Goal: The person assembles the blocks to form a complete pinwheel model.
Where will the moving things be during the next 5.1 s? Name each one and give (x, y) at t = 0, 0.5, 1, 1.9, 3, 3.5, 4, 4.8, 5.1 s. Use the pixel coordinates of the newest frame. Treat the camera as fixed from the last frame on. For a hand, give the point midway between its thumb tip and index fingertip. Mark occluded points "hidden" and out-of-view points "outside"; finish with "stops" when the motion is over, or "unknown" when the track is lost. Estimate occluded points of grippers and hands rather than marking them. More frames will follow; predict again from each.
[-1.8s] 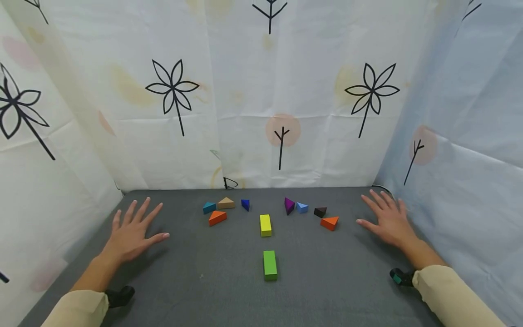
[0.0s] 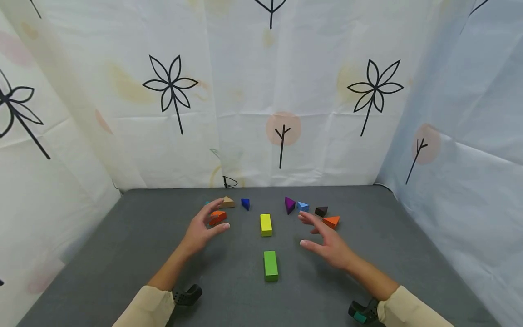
green rectangular block: (270, 265) (270, 265) (270, 265) (270, 265) (274, 250) (272, 253) stops
left hand: (223, 213) (244, 217) (257, 219) (263, 224) (263, 227) (263, 233) (263, 231) (268, 237) (271, 241)
right hand: (299, 229) (284, 243) (276, 261) (271, 265) (275, 249) (273, 253) stops

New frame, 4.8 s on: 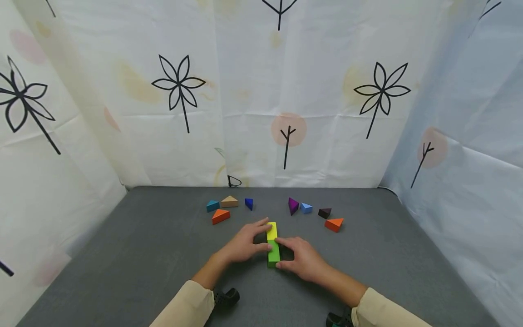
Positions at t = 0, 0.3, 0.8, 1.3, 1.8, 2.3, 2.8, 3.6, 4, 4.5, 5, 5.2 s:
dark brown triangular block: (324, 213) (324, 213) (324, 213) (324, 213) (324, 212) (324, 212) (324, 212) (323, 207) (314, 199) (297, 197) (280, 205) (278, 207)
right hand: (274, 254) (274, 254) (274, 254) (278, 252) (296, 225) (310, 212) (320, 210) (320, 209) (310, 202) (293, 200) (277, 207) (274, 210)

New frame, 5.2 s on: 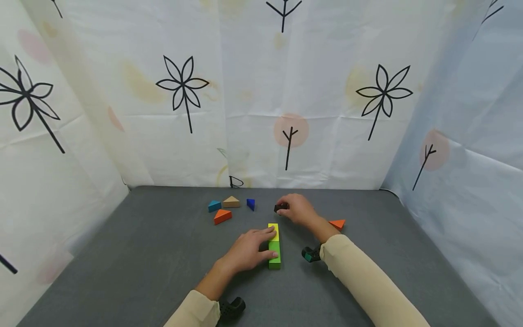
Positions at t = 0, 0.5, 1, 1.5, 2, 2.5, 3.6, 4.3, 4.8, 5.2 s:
dark brown triangular block: (280, 207) (274, 215) (273, 217) stops
right hand: (276, 211) (271, 216) (272, 218) (271, 221) (271, 222) (276, 219) (324, 215) (336, 225) (337, 226) (332, 225)

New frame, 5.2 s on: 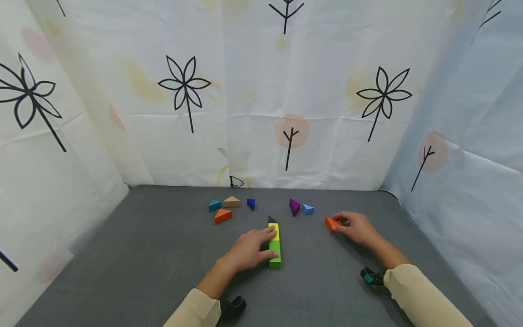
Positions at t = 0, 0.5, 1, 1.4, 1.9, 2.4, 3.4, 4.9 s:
orange triangular block: (333, 223) (330, 222) (316, 215) (304, 211) (293, 211) (283, 214) (279, 219) (278, 219)
right hand: (332, 225) (328, 222) (313, 215) (303, 212) (291, 212) (280, 216) (279, 218) (284, 210)

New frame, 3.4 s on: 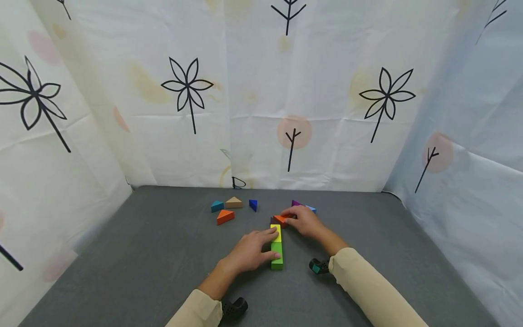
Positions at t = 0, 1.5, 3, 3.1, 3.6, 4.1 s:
light blue triangular block: (312, 209) hidden (309, 209) (309, 209) (310, 203) (299, 197)
right hand: (281, 219) (286, 211) (307, 210) (308, 210) (309, 205) (298, 199)

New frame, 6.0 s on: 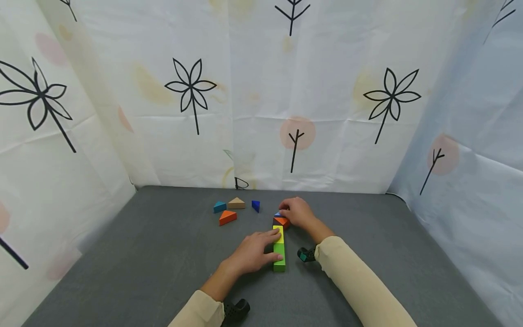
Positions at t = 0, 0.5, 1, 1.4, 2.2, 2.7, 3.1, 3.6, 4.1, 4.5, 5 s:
purple triangular block: hidden hidden hidden hidden (300, 207) (297, 200) (286, 197) (278, 201) (279, 203) (278, 205) (276, 208)
right hand: (278, 211) (277, 213) (279, 209) (289, 203) (298, 209) (294, 203) (283, 199) (275, 202) (276, 204) (279, 203) (277, 208)

